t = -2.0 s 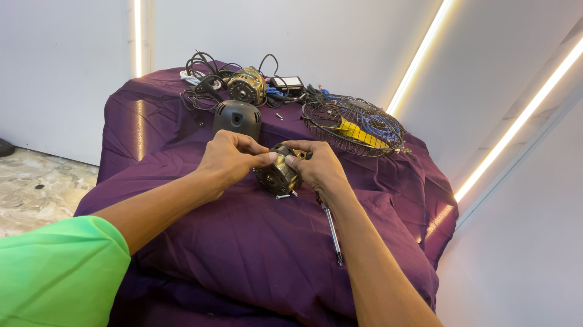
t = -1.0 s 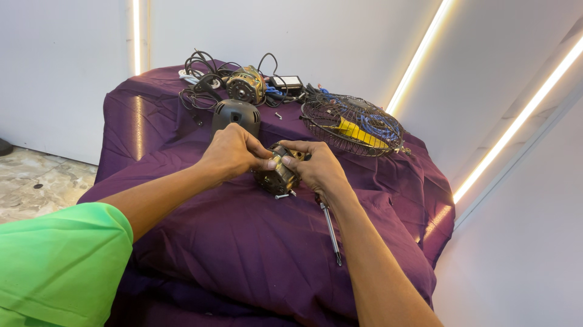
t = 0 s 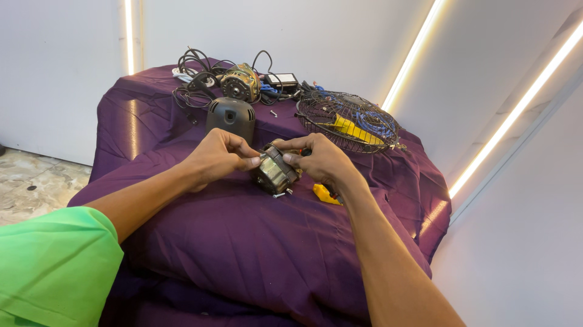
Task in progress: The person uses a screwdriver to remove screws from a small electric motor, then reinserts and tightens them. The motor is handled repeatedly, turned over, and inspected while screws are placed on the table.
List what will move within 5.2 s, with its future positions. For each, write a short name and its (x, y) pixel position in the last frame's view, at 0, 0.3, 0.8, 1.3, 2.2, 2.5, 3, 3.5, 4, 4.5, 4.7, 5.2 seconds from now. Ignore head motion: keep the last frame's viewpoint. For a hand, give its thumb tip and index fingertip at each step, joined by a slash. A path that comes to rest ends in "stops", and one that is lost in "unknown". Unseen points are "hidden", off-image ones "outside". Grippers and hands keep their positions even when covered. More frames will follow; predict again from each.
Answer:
small metal electric motor: (275, 170) (273, 171) (270, 174) (271, 174) (267, 174) (265, 174) (264, 172) (262, 175) (263, 170) (267, 169) (265, 167) (264, 165)
red and black screwdriver: (332, 192) (316, 177) (288, 151) (290, 156) (288, 161) (286, 160) (288, 160) (324, 210) (335, 235) (371, 274) (360, 271) (334, 265)
left hand: (259, 162)/(260, 161) (255, 164)/(255, 162) (254, 167)/(254, 166) (250, 170)/(255, 165) (250, 171)/(258, 156) (248, 169)/(259, 154) (247, 166)/(259, 150) (258, 193)/(253, 159) (261, 198)/(256, 164) (256, 191)/(255, 162) (260, 184)/(257, 155) (260, 179)/(259, 153)
right hand: (282, 158)/(273, 143) (276, 160)/(272, 143) (272, 159)/(271, 148) (270, 162)/(268, 149) (267, 165)/(261, 150) (266, 163)/(263, 148) (266, 162)/(266, 149) (262, 173)/(265, 164) (272, 194)/(275, 184) (263, 211)/(267, 202) (264, 201)/(274, 196) (262, 185)/(272, 188)

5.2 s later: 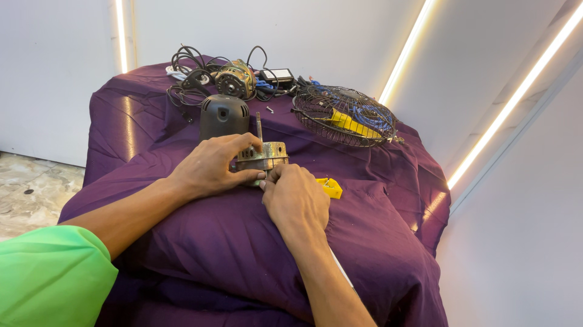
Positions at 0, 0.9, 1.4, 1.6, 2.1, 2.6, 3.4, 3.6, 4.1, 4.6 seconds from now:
small metal electric motor: (262, 162) (258, 157) (252, 159) (252, 158) (251, 158) stops
red and black screwdriver: (335, 259) (327, 240) (330, 231) (332, 234) hidden hidden (340, 240) (347, 223) (366, 258) (347, 247)
left hand: (259, 176)/(257, 150) (258, 162)/(257, 143) (250, 156)/(254, 141) (250, 154)/(256, 138) (256, 163)/(259, 138) (249, 154)/(240, 137) (242, 150)/(235, 134) stops
right hand: (261, 182)/(271, 185) (270, 168)/(274, 168) (260, 163)/(269, 160) (263, 159)/(272, 159) (269, 155)/(285, 155) (280, 172)/(283, 162) (287, 209)/(288, 193) (304, 184)/(302, 174) (295, 235)/(296, 201) (262, 211)/(259, 198)

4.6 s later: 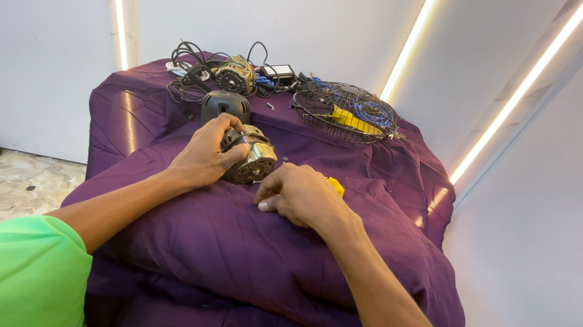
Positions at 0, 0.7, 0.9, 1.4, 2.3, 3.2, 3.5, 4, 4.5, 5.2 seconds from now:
small metal electric motor: (249, 156) (257, 172) (255, 172) (255, 172) (255, 171) stops
red and black screwdriver: (347, 243) (323, 229) hidden hidden hidden (363, 296) (353, 283) (346, 274) (342, 273) (341, 269)
left hand: (245, 147)/(239, 130) (256, 191)/(259, 153) (257, 190)/(258, 153) (255, 191)/(258, 155) (260, 190)/(259, 153) (263, 191)/(263, 156) (263, 189)/(261, 155) (263, 190)/(265, 158) (258, 188)/(258, 152) (257, 187)/(259, 152)
right hand: (262, 208)/(260, 195) (275, 162)/(275, 156) (268, 165)/(268, 156) (268, 166)/(268, 158) (269, 171)/(268, 157) (265, 176)/(275, 168) (263, 179)/(274, 176) (262, 175)/(271, 164) stops

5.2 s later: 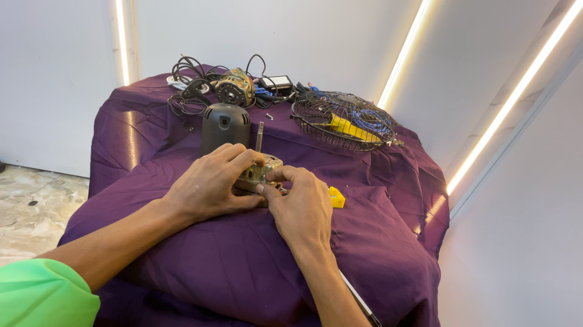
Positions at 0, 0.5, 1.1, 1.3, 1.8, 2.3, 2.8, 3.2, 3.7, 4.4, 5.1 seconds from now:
small metal electric motor: (257, 177) (256, 177) (254, 175) (250, 174) (219, 148) (237, 170) (240, 173) stops
red and black screwdriver: (344, 279) (342, 278) (377, 308) (320, 245) (329, 221) (304, 150) (301, 159) (294, 148) (304, 145) (305, 149) (298, 141)
left hand: (258, 197)/(259, 162) (256, 198)/(257, 162) (257, 196)/(263, 166) (256, 186)/(254, 159) (195, 119)/(197, 133) (223, 144)/(225, 150) (228, 146)/(233, 152) (225, 146)/(231, 151) (227, 150)/(234, 147) (230, 148)/(232, 146) (230, 147)/(229, 143)
right hand: (259, 186)/(272, 173) (258, 187)/(271, 174) (253, 191)/(281, 168) (260, 215)/(285, 188) (300, 170)/(312, 173) (351, 153)/(363, 145) (341, 168)/(358, 154) (319, 153)/(374, 129) (324, 145)/(378, 136) (315, 146)/(377, 137) (339, 140)/(364, 135)

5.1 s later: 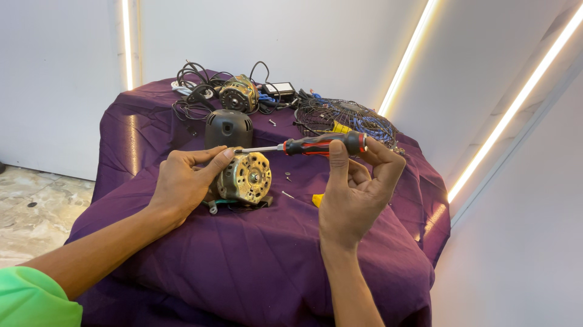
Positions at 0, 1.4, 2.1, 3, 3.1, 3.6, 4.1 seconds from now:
red and black screwdriver: (299, 146) (303, 163) (302, 156) (298, 155) (300, 155) stops
left hand: (230, 152)/(230, 148) (238, 160)/(243, 153) (237, 159)/(242, 153) (236, 159)/(242, 153) (236, 161)/(242, 153) stops
right hand: (340, 146)/(364, 141) (336, 161)/(351, 149) (329, 160)/(352, 150) (316, 158)/(347, 138) (319, 152)/(350, 126) (324, 163)/(355, 146) (332, 162)/(357, 159)

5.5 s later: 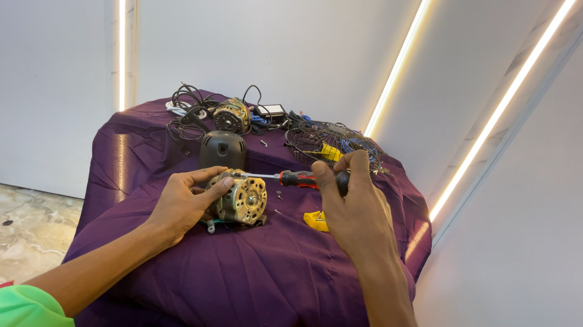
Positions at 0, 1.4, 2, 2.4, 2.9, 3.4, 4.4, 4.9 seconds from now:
small metal electric motor: (239, 198) (239, 198) (239, 199) (240, 201) (240, 200) (241, 201) (239, 193) (223, 183)
red and black screwdriver: (291, 179) (293, 180) (294, 186) (295, 188) (295, 184) (299, 195) (320, 192) (357, 185)
left hand: (227, 182)/(231, 173) (229, 182)/(234, 172) (230, 184)/(231, 172) (230, 186)/(231, 173) (230, 186)/(231, 174) (233, 189)/(231, 174) (256, 209)/(223, 169) (226, 188)/(197, 170)
right hand: (310, 178)/(339, 174) (317, 169)/(340, 180) (310, 179)/(328, 178) (317, 174)/(331, 204) (313, 174)/(327, 191) (318, 195)/(334, 204) (365, 175)/(360, 203) (415, 213)/(376, 215)

